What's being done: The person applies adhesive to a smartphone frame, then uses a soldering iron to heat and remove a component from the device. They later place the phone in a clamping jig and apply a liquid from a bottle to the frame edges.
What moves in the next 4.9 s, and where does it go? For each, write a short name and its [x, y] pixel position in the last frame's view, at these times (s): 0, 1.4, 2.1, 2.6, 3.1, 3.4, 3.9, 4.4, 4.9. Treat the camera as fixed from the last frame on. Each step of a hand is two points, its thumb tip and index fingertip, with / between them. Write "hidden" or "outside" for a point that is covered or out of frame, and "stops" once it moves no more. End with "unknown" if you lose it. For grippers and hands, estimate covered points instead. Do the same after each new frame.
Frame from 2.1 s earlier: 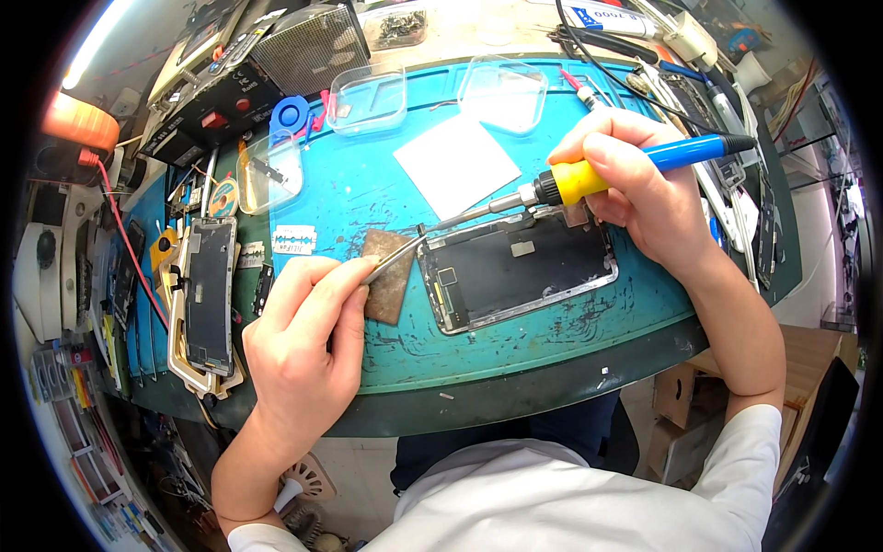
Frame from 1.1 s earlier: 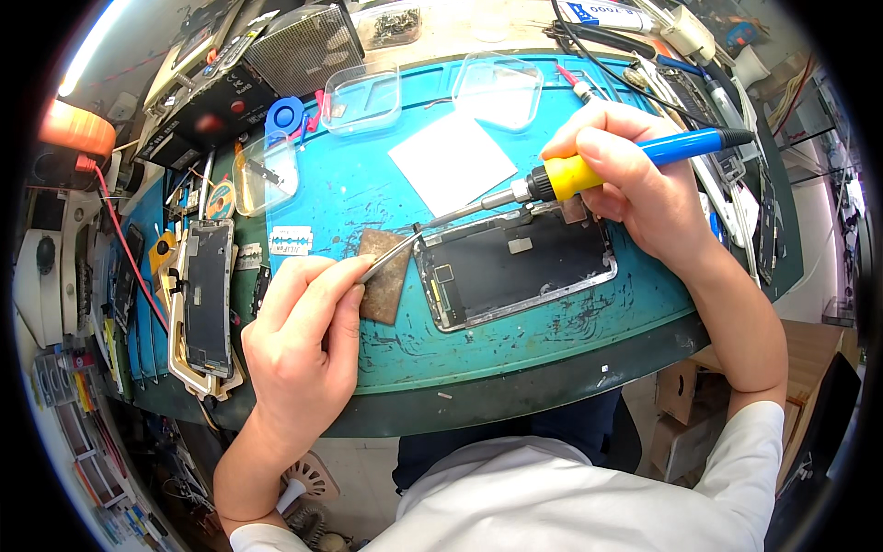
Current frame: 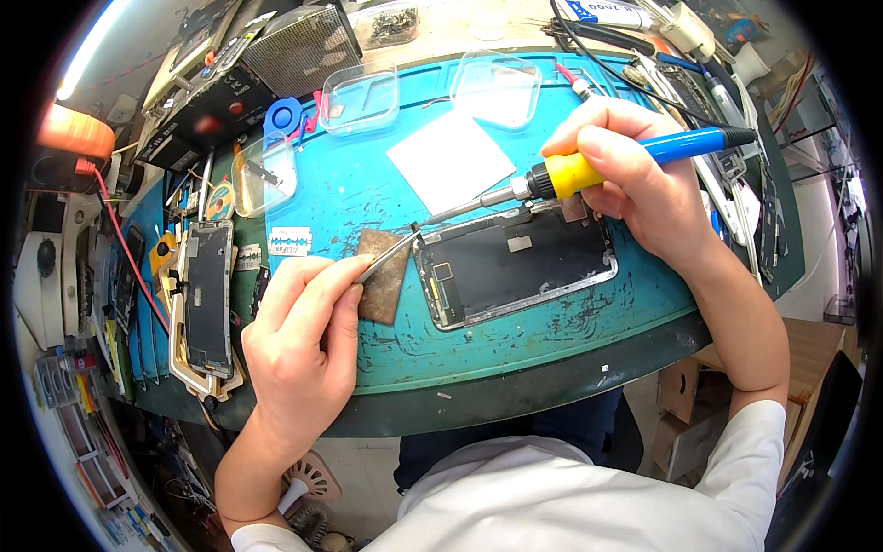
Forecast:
right hand: [581, 138]/[549, 158] [580, 159]/[551, 163] [579, 169]/[551, 168] [582, 167]/[551, 165] [585, 166]/[553, 166] stops

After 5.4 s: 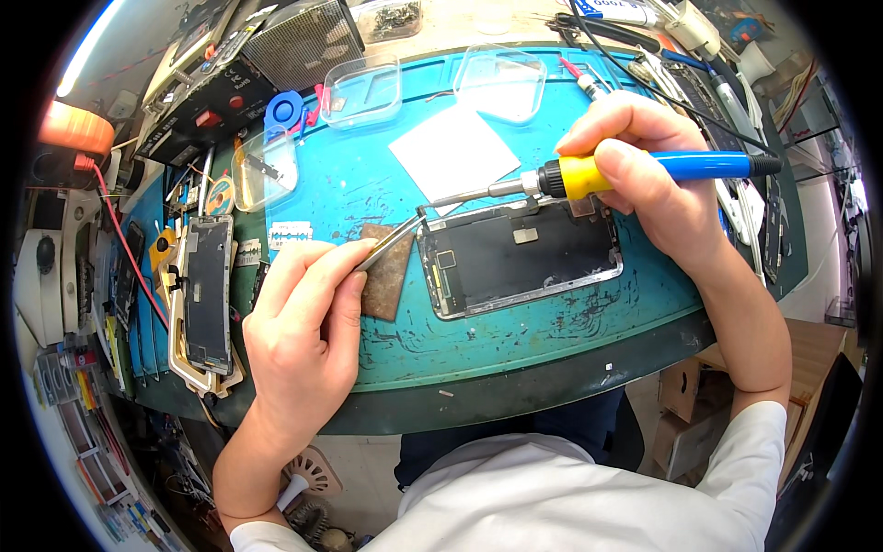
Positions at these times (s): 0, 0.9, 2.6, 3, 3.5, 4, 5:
blue and yellow soldering iron: [582, 177] [610, 153] hidden hidden hidden hidden hidden
metal tweezers: [379, 257] [385, 266] [263, 293] [267, 280] [272, 297] [277, 314] [277, 314]
black smartphone screen assembly: [520, 255] [520, 255] [520, 255] [520, 255] [520, 255] [535, 226] [560, 265]
right hand: [597, 155]/[562, 152] [637, 128]/[591, 127] unknown

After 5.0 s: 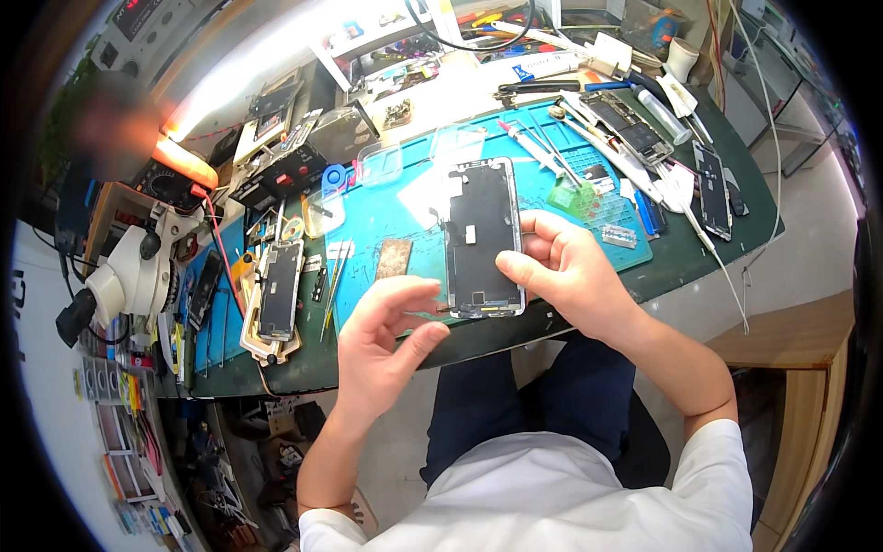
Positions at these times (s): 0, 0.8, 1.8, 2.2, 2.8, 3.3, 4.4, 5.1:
black smartphone screen assembly: [483, 239] [460, 246] [489, 275] [487, 274] [495, 284] [434, 368] [352, 479] [353, 493]
left hand: [438, 321]/[430, 282] [417, 323]/[417, 310] [424, 324]/[433, 300] [421, 339]/[422, 306] [453, 372]/[451, 317] [415, 410]/[411, 381] [352, 499]/[340, 485] [370, 510]/[353, 498]
right hand: [501, 256]/[490, 233] [485, 266]/[470, 247] [517, 287]/[506, 285] [514, 291]/[506, 289] [522, 303]/[510, 288] [587, 286]/[578, 273] [638, 173]/[655, 177] [510, 61]/[518, 52]

